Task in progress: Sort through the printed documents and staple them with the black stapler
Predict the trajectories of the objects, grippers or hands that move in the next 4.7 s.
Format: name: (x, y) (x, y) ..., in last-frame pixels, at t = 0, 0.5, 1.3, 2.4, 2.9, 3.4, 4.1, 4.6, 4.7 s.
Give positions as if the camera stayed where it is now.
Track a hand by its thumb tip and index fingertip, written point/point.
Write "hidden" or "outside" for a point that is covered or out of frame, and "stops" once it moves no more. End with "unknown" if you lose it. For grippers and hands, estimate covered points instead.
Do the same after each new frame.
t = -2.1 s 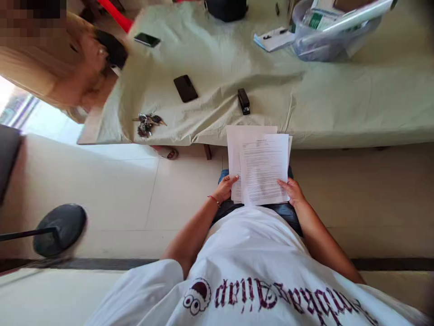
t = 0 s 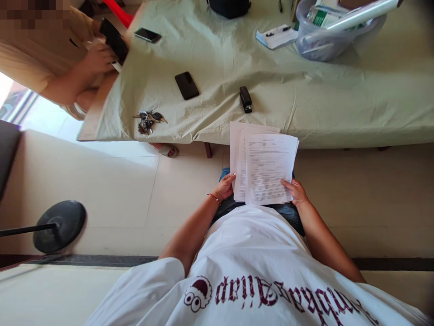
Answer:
left hand: (238, 174)/(241, 175) (245, 182)/(245, 175) (246, 185)/(245, 178) (241, 182)/(241, 177) (240, 181)/(241, 175) (242, 180)/(243, 176) (241, 177)/(241, 175) (237, 169)/(241, 173) (237, 169)/(240, 173)

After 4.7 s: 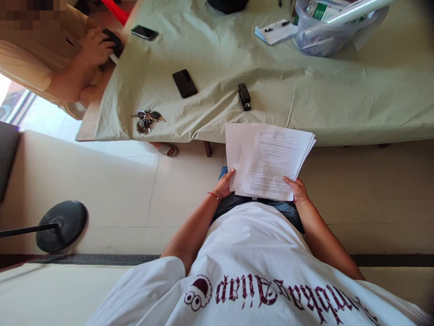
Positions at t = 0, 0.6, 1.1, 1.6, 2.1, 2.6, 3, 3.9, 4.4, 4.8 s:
left hand: (236, 168)/(240, 171) (239, 172)/(241, 173) (241, 180)/(241, 177) (242, 179)/(242, 176) (241, 180)/(241, 175) (240, 180)/(242, 174) (241, 180)/(242, 173) (243, 177)/(242, 175) (241, 173)/(241, 171) (243, 177)/(241, 175)
right hand: (283, 178)/(284, 174) (285, 179)/(286, 176) (284, 180)/(283, 176) (283, 178)/(284, 175) (282, 179)/(281, 175) (309, 171)/(313, 168) (313, 175)/(314, 171) (283, 175)/(281, 174) (287, 171)/(288, 169) (277, 175)/(277, 172)

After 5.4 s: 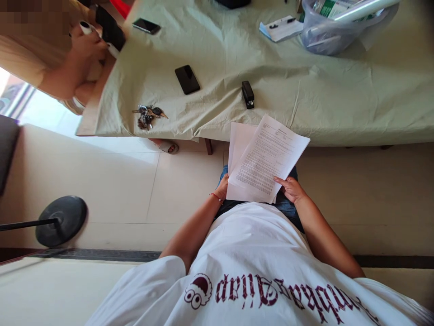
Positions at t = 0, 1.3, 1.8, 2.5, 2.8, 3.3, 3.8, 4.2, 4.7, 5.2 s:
right hand: (273, 179)/(272, 175) (277, 176)/(275, 171) (279, 172)/(273, 173) (280, 174)/(283, 179) (294, 165)/(287, 175) (296, 167)/(300, 163) (287, 170)/(289, 164) (285, 169)/(289, 162) (288, 172)/(294, 165) (281, 173)/(278, 175)

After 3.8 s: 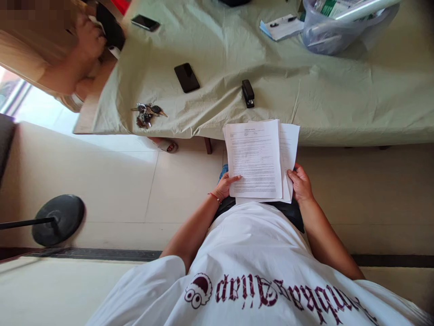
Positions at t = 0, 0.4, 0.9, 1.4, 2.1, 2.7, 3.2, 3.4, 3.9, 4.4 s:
stack of printed white papers: (258, 161) (257, 161) (258, 162) (257, 162) (257, 162) (258, 161) (256, 161) (256, 161) (249, 162) (254, 163)
right hand: (287, 170)/(289, 164) (284, 170)/(289, 162) (287, 172)/(293, 165) (280, 174)/(277, 175) (281, 174)/(286, 178) (295, 171)/(296, 172) (290, 169)/(288, 171) (284, 171)/(282, 170) (267, 183)/(261, 181) (275, 178)/(275, 169)

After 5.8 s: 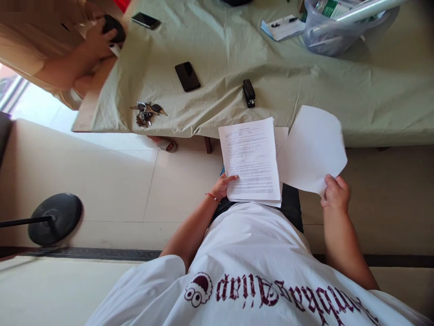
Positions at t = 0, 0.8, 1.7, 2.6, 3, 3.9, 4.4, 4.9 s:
stack of printed white papers: (252, 162) (264, 161) (263, 168) (259, 166) (262, 168) (314, 1) (271, 148) (261, 153)
left hand: (239, 178)/(241, 170) (245, 175)/(246, 169) (249, 174)/(249, 173) (246, 173)/(247, 169) (248, 166)/(249, 167) (261, 56)/(261, 58) (260, 108)/(257, 113) (256, 152)/(251, 146)
right hand: (325, 174)/(326, 177) (296, 176)/(294, 180) (298, 164)/(292, 165) (277, 158)/(279, 156) (280, 162)/(278, 160) (310, 69)/(317, 48) (292, 94)/(289, 99) (297, 149)/(299, 151)

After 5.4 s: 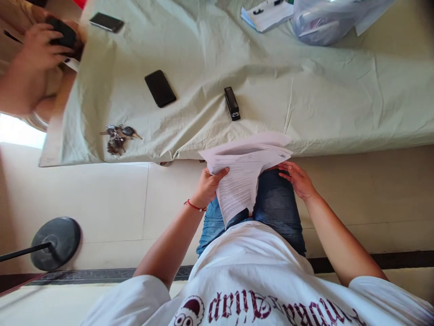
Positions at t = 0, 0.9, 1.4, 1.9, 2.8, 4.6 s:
stack of printed white papers: (243, 170) (260, 187) (267, 189) (274, 184) (270, 184) (287, 84)
left hand: (231, 168)/(229, 164) (246, 192)/(247, 181) (245, 183)/(248, 182) (238, 168)/(249, 174) (249, 182)/(250, 178) (247, 131)/(244, 122)
right hand: (287, 166)/(281, 164) (291, 179)/(277, 181) (294, 180)/(295, 180) (306, 171)/(307, 171) (293, 162)/(301, 154) (287, 117)/(286, 111)

